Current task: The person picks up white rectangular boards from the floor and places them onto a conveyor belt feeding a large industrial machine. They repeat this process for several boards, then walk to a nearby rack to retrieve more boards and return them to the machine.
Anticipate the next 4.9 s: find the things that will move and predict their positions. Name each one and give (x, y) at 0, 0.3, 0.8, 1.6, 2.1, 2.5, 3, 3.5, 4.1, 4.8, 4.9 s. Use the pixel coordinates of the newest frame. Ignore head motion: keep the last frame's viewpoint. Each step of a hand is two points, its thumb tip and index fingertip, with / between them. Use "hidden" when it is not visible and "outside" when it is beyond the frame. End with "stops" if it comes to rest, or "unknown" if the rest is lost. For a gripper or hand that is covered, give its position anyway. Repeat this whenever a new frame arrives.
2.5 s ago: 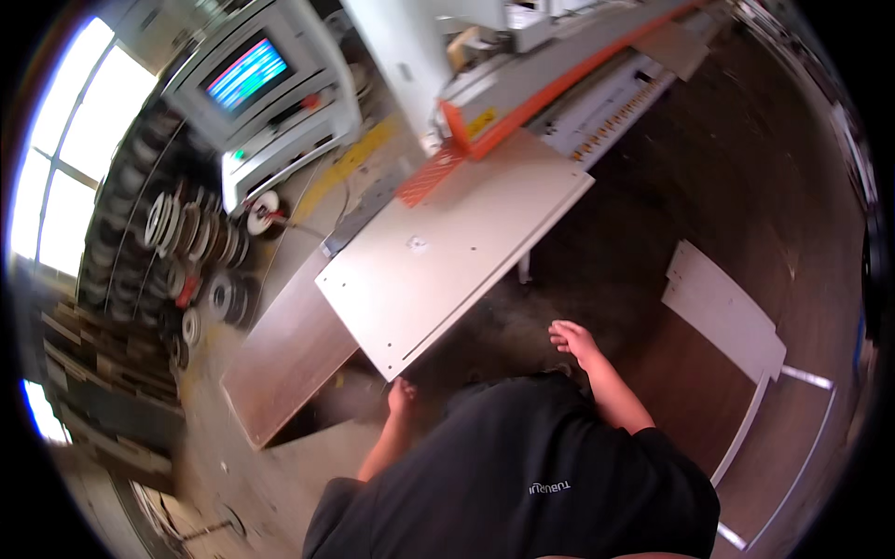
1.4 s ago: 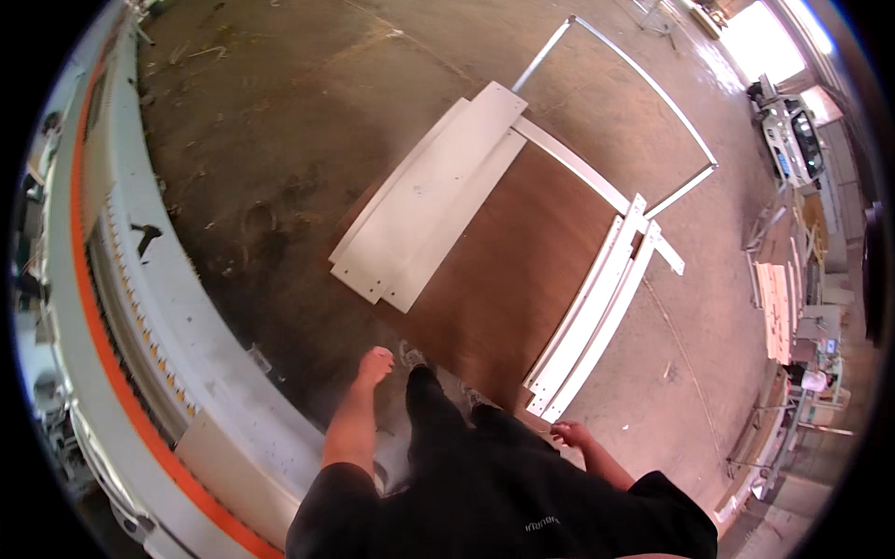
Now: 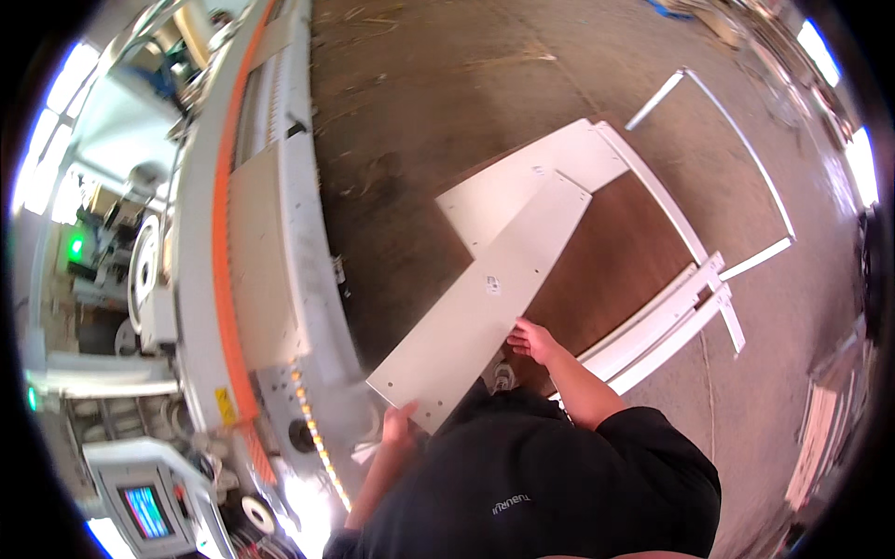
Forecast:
long white board: (487, 296) (446, 384) (384, 501) outside (325, 556) (315, 556) (317, 538) (294, 558) (279, 515) (264, 417) (264, 417)
left hand: (415, 402)/(417, 393) (390, 492)/(393, 480) outside outside (352, 519)/(330, 511) (346, 516)/(320, 505) (327, 487)/(303, 476) (362, 558)/(354, 556) (345, 534)/(337, 529) (417, 413)/(413, 413) (425, 389)/(423, 387)
right hand: (518, 318)/(511, 325) (507, 334)/(498, 339) (460, 370)/(446, 370) (355, 520)/(361, 518) (458, 463)/(461, 459) (536, 467)/(536, 460) (477, 450)/(479, 445) (503, 465)/(505, 463) (483, 441)/(483, 437) (564, 414)/(560, 412) (565, 422)/(562, 419)

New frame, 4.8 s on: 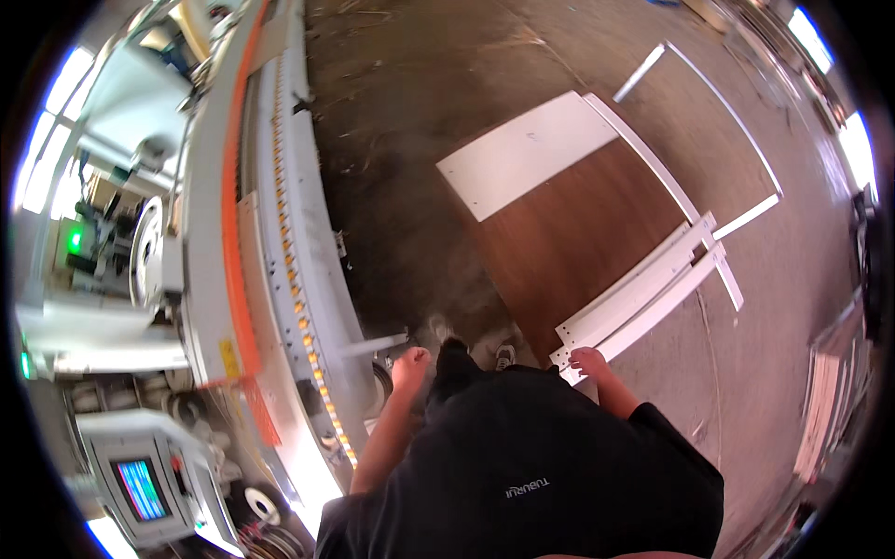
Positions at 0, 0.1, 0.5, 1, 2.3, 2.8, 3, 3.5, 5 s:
wide white board with label: (527, 151) (527, 151) (527, 151) (531, 151) (516, 162) (526, 179) (512, 206) (446, 331) (336, 510)
left hand: (428, 355)/(424, 356) (435, 332)/(432, 332) (455, 268)/(450, 272) (473, 224)/(443, 225) (447, 224)/(446, 230) (469, 261)/(472, 258) (457, 296)/(457, 293) (413, 415)/(418, 407) outside
right hand: (574, 357)/(569, 355) (575, 367)/(571, 365) (541, 437)/(537, 440) (496, 468)/(495, 467) (498, 453)/(496, 456) (548, 381)/(547, 384) (541, 309)/(537, 314) (522, 312)/(516, 314) (378, 460)/(395, 460)

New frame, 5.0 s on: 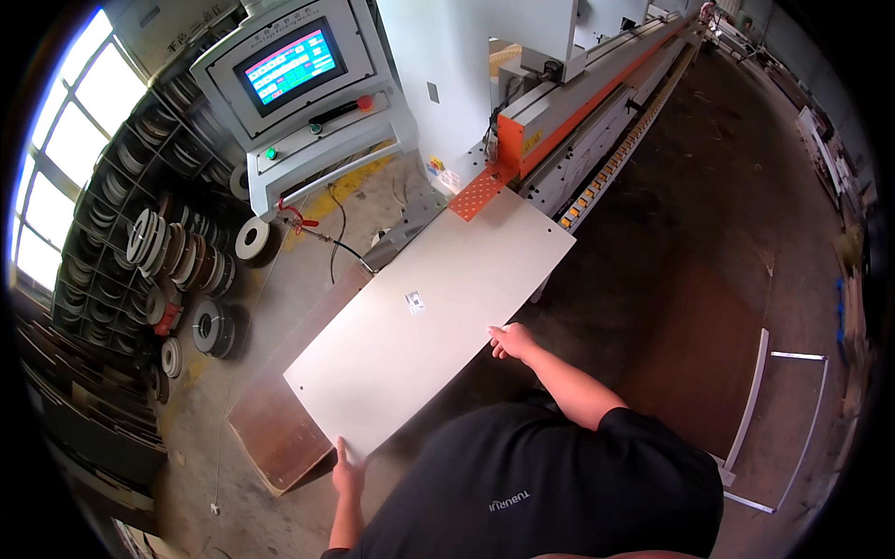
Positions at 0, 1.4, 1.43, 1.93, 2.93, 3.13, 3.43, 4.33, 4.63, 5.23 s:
wide white board with label: (431, 310) (487, 269) (485, 265) (527, 264) (527, 264) hidden hidden hidden hidden hidden
pair of narrow white boards: (661, 473) (661, 473) (661, 473) (661, 473) (661, 473) (661, 473) (642, 471) (634, 524) (646, 526) (646, 449)
left hand: (369, 462)/(337, 440) (442, 393)/(417, 356) (440, 393)/(415, 355) (490, 456)/(496, 440) (589, 463)/(587, 455) (610, 448)/(620, 436) (614, 449)/(630, 433) (600, 536)/(591, 534) (666, 522)/(654, 548) (656, 489)/(661, 501)
right hand: (489, 328)/(494, 344) (569, 475)/(566, 482) (569, 480)/(565, 487) (544, 532)/(541, 530) (550, 553)/(543, 551) (556, 541)/(549, 540) (583, 505)/(575, 505) (611, 545)/(590, 543) outside (595, 548)/(614, 534)

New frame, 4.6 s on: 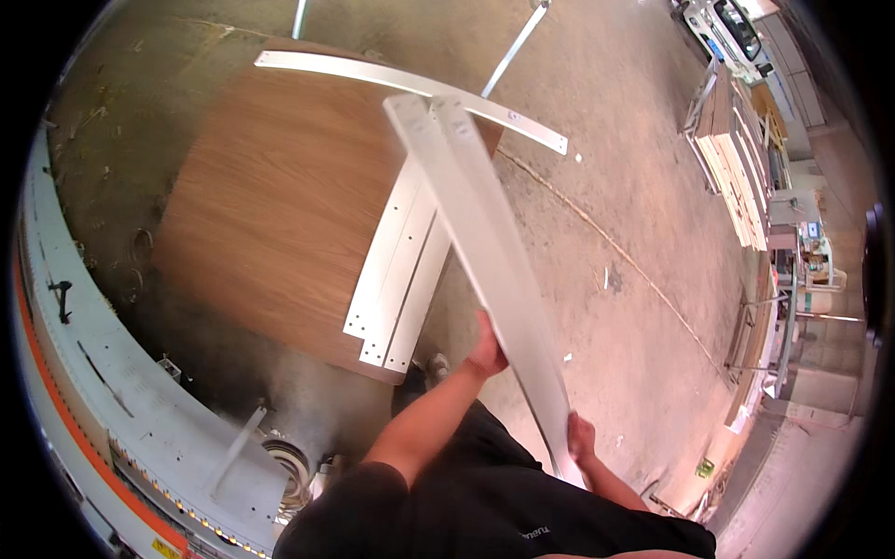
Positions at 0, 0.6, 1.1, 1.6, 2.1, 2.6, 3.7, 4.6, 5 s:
pair of narrow white boards: (496, 273) (349, 399) (347, 480) (331, 503) (326, 505) (262, 492) (261, 517) (244, 501) (246, 501)
left hand: (479, 310)/(527, 305) (380, 457)/(412, 407) outside/(375, 547) outside outside outside outside/(274, 557) (266, 537)/(257, 540) (276, 538)/(261, 538)
right hand: (571, 412)/(568, 430) (490, 446)/(480, 399) (491, 412)/(477, 395) (424, 439)/(417, 422) (383, 455)/(390, 433) (278, 427)/(283, 401) (241, 488)/(244, 458) (244, 504)/(242, 480) (275, 509)/(236, 486)

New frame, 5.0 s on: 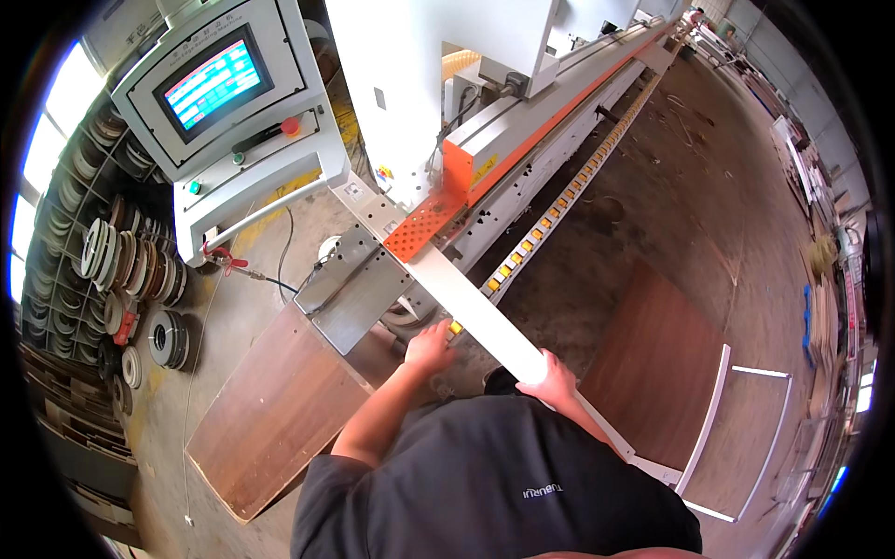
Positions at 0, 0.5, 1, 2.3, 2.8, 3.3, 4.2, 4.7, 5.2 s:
pair of narrow white boards: (478, 316) (479, 313) (478, 311) (484, 315) (491, 327) (498, 333) stops
left hand: (457, 351)/(446, 322) (455, 349)/(445, 324) (455, 347)/(445, 324) (457, 290)/(464, 283) (447, 298)/(462, 285) (439, 296)/(460, 281) (442, 297)/(458, 281) (447, 298)/(460, 281) (463, 284)/(455, 282)
right hand: (521, 385)/(545, 349) (524, 383)/(545, 352) (525, 380)/(546, 352) (542, 391)/(562, 366) (544, 389)/(562, 362) stops

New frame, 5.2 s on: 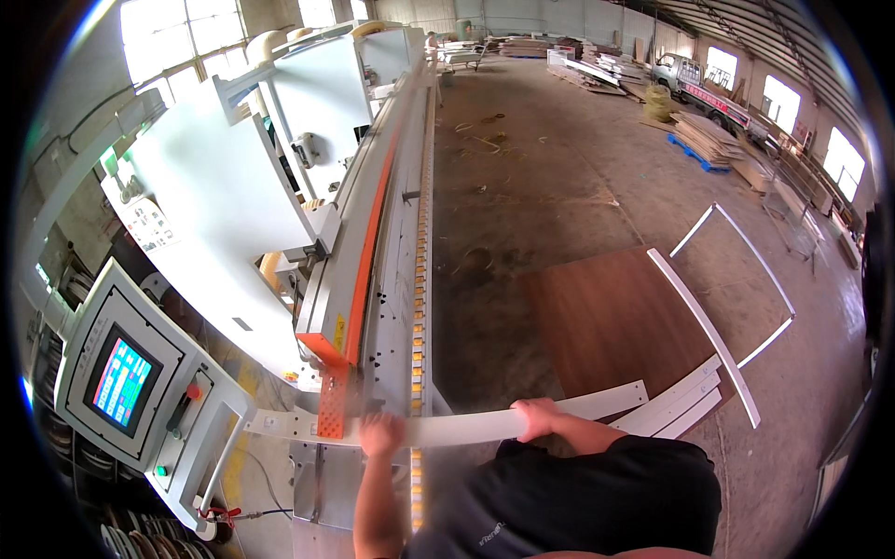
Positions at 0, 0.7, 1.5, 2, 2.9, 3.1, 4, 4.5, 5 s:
right hand: (521, 437)/(515, 410) (522, 436)/(516, 409) (505, 423)/(512, 406) stops

